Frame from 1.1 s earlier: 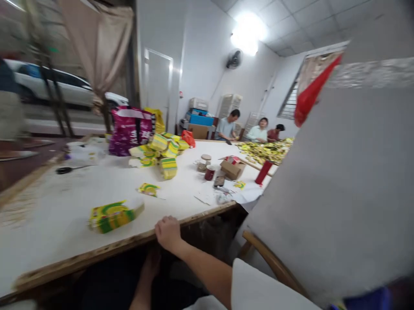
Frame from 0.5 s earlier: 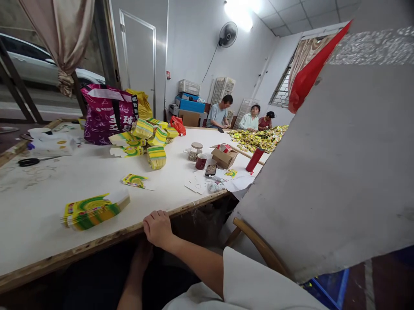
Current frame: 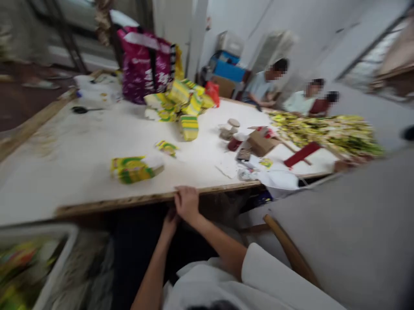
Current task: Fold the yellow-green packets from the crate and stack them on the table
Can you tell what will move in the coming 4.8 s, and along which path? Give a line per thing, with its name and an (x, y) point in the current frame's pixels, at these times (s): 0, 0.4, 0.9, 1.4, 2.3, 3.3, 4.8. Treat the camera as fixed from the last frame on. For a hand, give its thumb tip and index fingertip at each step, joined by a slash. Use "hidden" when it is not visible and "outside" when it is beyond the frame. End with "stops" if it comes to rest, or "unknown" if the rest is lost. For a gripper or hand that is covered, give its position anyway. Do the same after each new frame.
yellow-green cardboard packet: (134, 164) (134, 164) (134, 164) (135, 171) (137, 168) (118, 226) (144, 225)
left hand: (181, 210)/(181, 209) (182, 211)/(182, 212) (182, 210)/(183, 211) (182, 210)/(182, 211) (183, 210)/(182, 211) (99, 234)/(114, 225) (154, 233)/(145, 215)
right hand: (177, 195)/(176, 189) (163, 186)/(163, 186) (135, 186)/(122, 161) (143, 176)/(138, 161) (147, 172)/(148, 166) (131, 229)/(137, 225) (137, 225)/(128, 208)

